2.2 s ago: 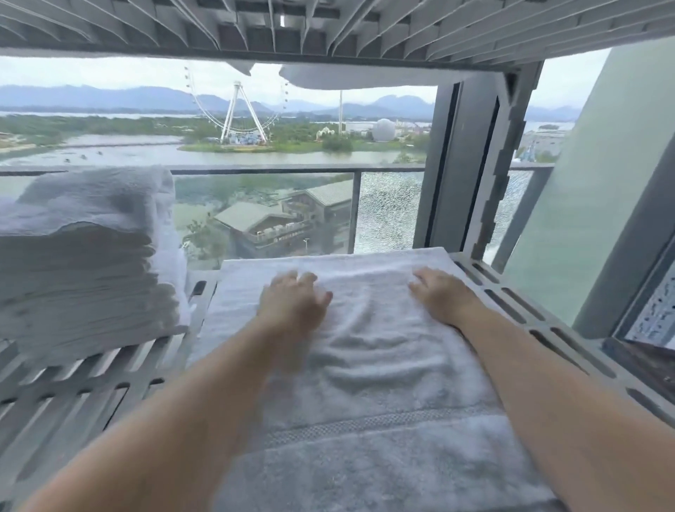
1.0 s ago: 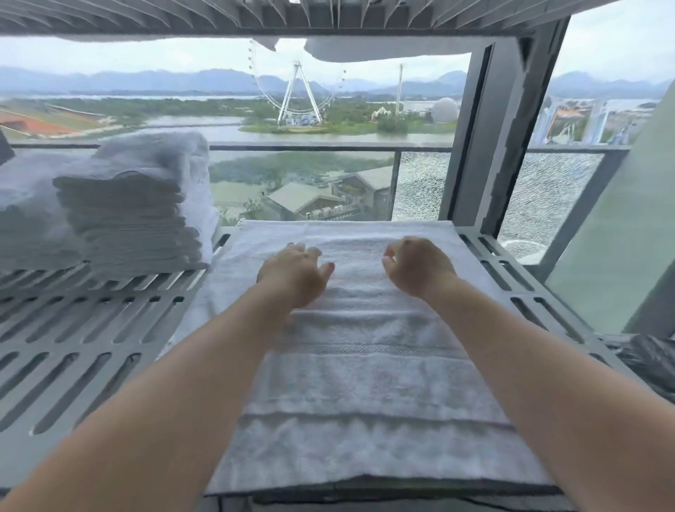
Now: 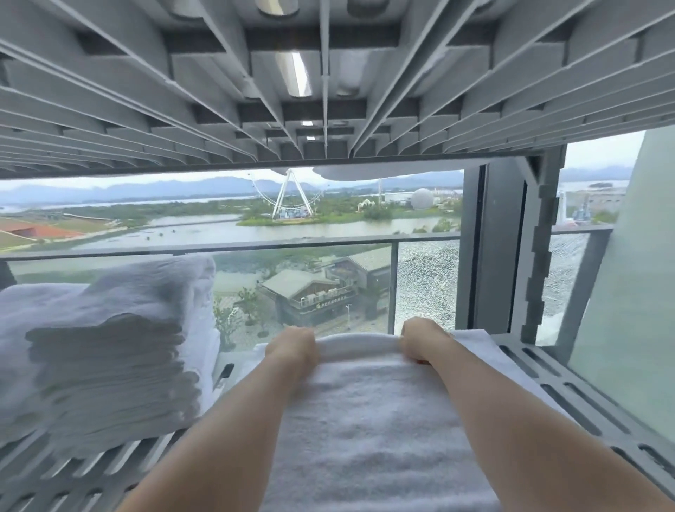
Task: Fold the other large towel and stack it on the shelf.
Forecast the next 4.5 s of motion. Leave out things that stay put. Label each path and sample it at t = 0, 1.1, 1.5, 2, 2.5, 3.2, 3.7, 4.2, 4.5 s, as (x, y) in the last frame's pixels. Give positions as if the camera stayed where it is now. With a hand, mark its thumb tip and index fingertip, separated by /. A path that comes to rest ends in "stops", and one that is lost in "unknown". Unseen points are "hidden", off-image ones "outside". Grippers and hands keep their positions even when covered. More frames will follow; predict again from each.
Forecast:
large white towel: (369, 433) outside outside outside outside outside outside outside outside
left hand: (304, 349)/(306, 348) (246, 491)/(269, 480) (249, 494)/(278, 475) (260, 496)/(289, 488) (250, 501)/(277, 488) (352, 445)/(347, 415) (347, 469)/(307, 426) outside outside
right hand: (416, 348)/(411, 352) (536, 439)/(513, 433) (536, 470)/(528, 475) (550, 459)/(528, 462) (530, 483)/(511, 464) (428, 417)/(413, 398) (445, 432)/(456, 405) outside outside

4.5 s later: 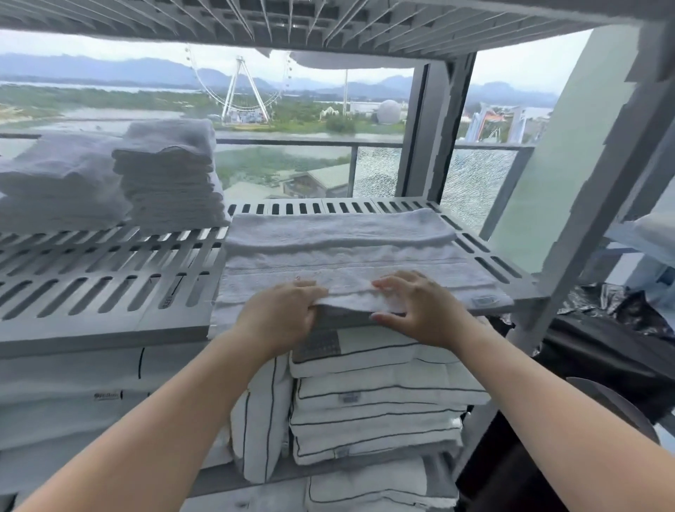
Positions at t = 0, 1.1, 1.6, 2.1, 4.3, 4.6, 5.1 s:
large white towel: (348, 266) (356, 238) (341, 240) (341, 240) (276, 231) (291, 224) (288, 223)
left hand: (315, 303)/(331, 284) (284, 216)/(290, 219) (282, 212)/(283, 212) (276, 206)/(285, 205) (226, 203)/(240, 220) (232, 212)/(237, 221) (253, 193)/(260, 194)
right hand: (371, 313)/(375, 286) (434, 213)/(422, 203) (408, 207)/(402, 202) (380, 212)/(382, 216) (248, 201)/(256, 206) (246, 208)/(242, 208) (239, 228)/(250, 236)

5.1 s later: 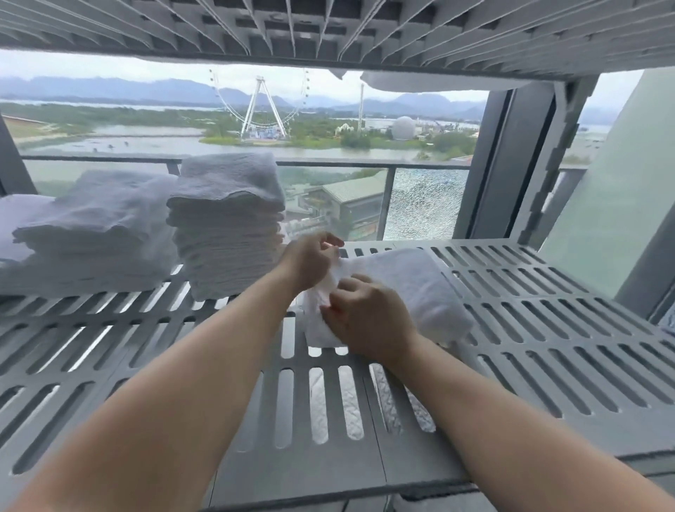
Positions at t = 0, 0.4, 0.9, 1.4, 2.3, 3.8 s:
large white towel: (388, 293) (390, 298) (391, 316) (275, 321) outside outside
left hand: (335, 248)/(345, 250) (351, 268)/(338, 269) (351, 301)/(355, 289) (233, 312)/(238, 287) outside outside
right hand: (329, 303)/(344, 315) (384, 307)/(399, 316) (414, 319)/(429, 291) (324, 322)/(326, 274) outside outside/(8, 222)

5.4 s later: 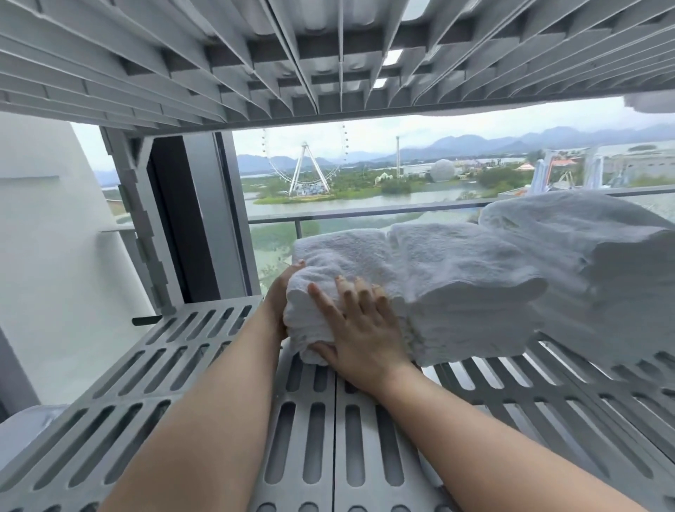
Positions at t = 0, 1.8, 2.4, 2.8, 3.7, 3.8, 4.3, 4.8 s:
large white towel: (340, 269) (362, 260) stops
short stack of folded white towels: (466, 290) (471, 286) (466, 287) (464, 288) (442, 294) (443, 294) (436, 294) (445, 292)
left hand: (307, 264)/(334, 273) (500, 329)/(462, 259) (454, 339)/(449, 275) (462, 333)/(444, 281) (425, 242)/(404, 234) (423, 243)/(404, 235) (438, 251)/(409, 240) (448, 229)/(423, 237)
right hand: (312, 341)/(318, 281) (486, 257)/(483, 254) (498, 271)/(498, 250) (499, 277)/(490, 284) (479, 260)/(455, 283) (478, 258)/(455, 279) (464, 270)/(450, 278) (576, 183)/(546, 183)

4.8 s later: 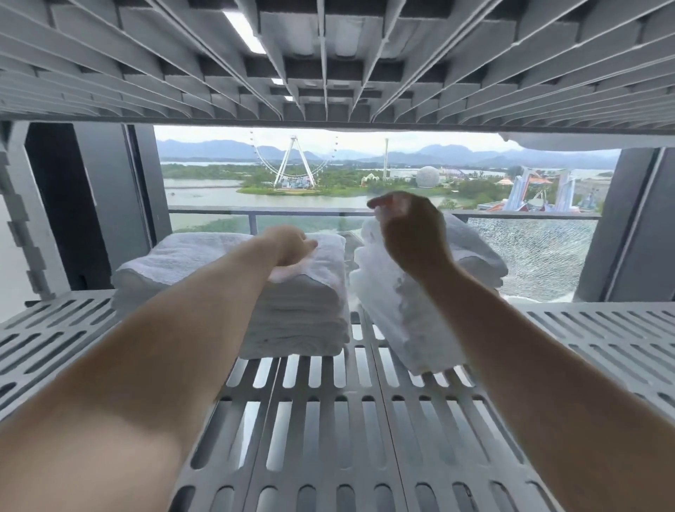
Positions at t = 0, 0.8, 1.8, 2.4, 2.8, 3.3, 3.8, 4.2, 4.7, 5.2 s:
tall stack of folded white towels: (422, 290) (460, 291) (407, 285) (395, 281) (391, 284) (390, 290) (389, 289) (393, 286) (401, 289) (406, 289)
short stack of folded white towels: (297, 296) (281, 260) stops
left hand: (313, 238)/(300, 243) (396, 264)/(391, 269) (368, 203)/(365, 210) (339, 230)/(365, 225) (372, 214)/(367, 216) (398, 247)/(382, 237) (396, 246)/(379, 235) (394, 234)/(393, 226) (413, 243)/(406, 242) (410, 251)/(402, 247)
right hand: (385, 208)/(368, 205) (472, 283)/(463, 293) (433, 296)/(432, 303) (420, 293)/(405, 293) (437, 271)/(423, 279) (424, 283)/(426, 290) (410, 255)/(401, 265) (349, 333)/(370, 278) (345, 337)/(363, 283) (367, 350)/(362, 313)

